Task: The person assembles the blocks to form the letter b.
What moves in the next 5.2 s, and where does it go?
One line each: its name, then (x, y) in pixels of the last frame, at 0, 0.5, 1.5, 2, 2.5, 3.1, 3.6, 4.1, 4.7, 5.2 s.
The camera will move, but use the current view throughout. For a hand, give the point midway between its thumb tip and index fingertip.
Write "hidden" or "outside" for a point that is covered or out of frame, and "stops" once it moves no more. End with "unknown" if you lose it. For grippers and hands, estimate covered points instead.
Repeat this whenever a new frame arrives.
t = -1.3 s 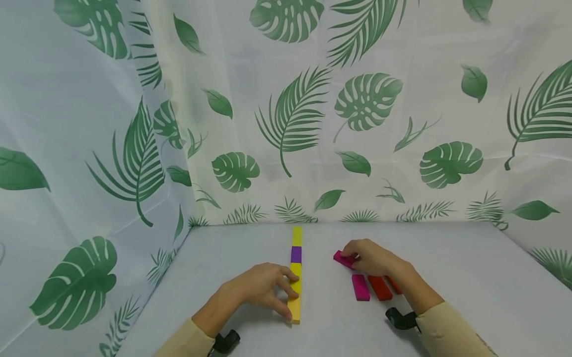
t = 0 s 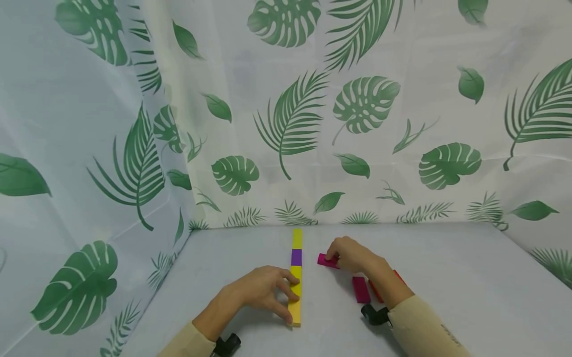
magenta block: (328, 261) (321, 261) (316, 262) stops
right hand: (341, 262) (332, 261) (327, 260) (326, 260) (324, 261) (324, 261) (323, 261) (321, 261) (329, 256) (344, 257)

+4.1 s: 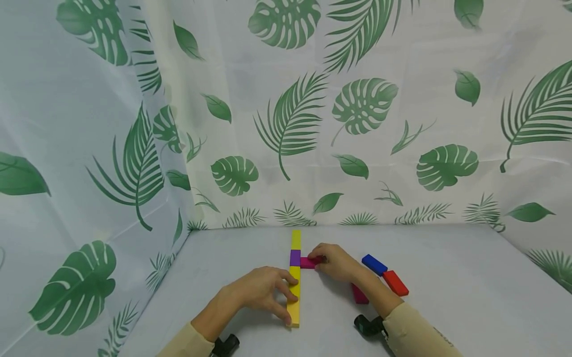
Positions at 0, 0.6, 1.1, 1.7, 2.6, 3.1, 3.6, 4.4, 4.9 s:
magenta block: (358, 294) (358, 294) (358, 294) (358, 294) (358, 294) (360, 290) (356, 290) (345, 282) (340, 277)
right hand: (320, 262) (327, 256) (342, 258) (352, 266) (362, 286) (366, 290) (364, 289) (354, 282) (349, 277)

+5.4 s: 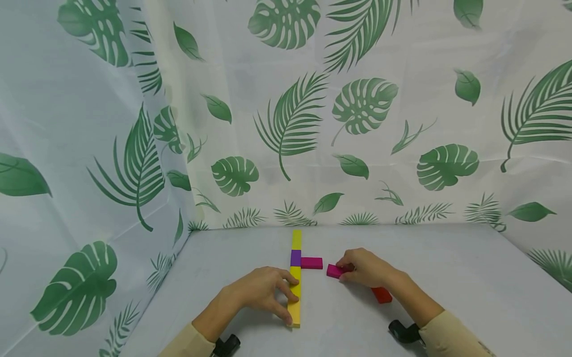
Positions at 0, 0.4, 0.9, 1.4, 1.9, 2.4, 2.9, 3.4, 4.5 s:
right hand: (346, 274) (345, 272) (345, 270) (343, 268) (343, 268) (342, 268) (342, 269) (342, 269) (362, 251)

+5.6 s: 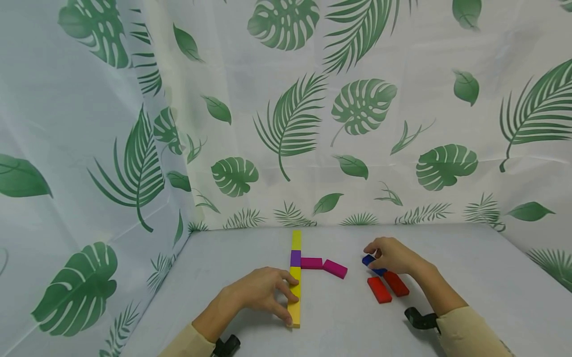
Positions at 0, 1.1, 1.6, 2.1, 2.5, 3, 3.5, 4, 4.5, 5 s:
blue block: (374, 265) (370, 260) (363, 258) (361, 262) (358, 269) (356, 276) (359, 284) (358, 287) stops
right hand: (375, 260) (373, 255) (366, 253) (363, 257) (360, 265) (359, 274) (362, 281) (360, 285) stops

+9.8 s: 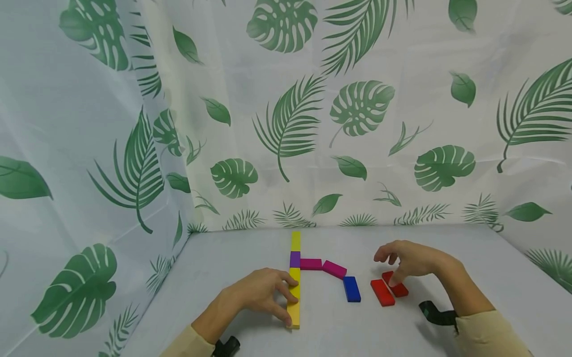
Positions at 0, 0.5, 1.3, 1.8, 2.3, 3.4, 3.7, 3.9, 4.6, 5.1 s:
red block: (395, 284) (395, 284) (393, 282) (392, 277) (393, 275) (375, 267) (365, 272) (356, 276) (347, 290) (342, 300)
right hand: (391, 273) (395, 276) (397, 284) (398, 279) (394, 275) (375, 267) (366, 273) (360, 277) (350, 291) (346, 300)

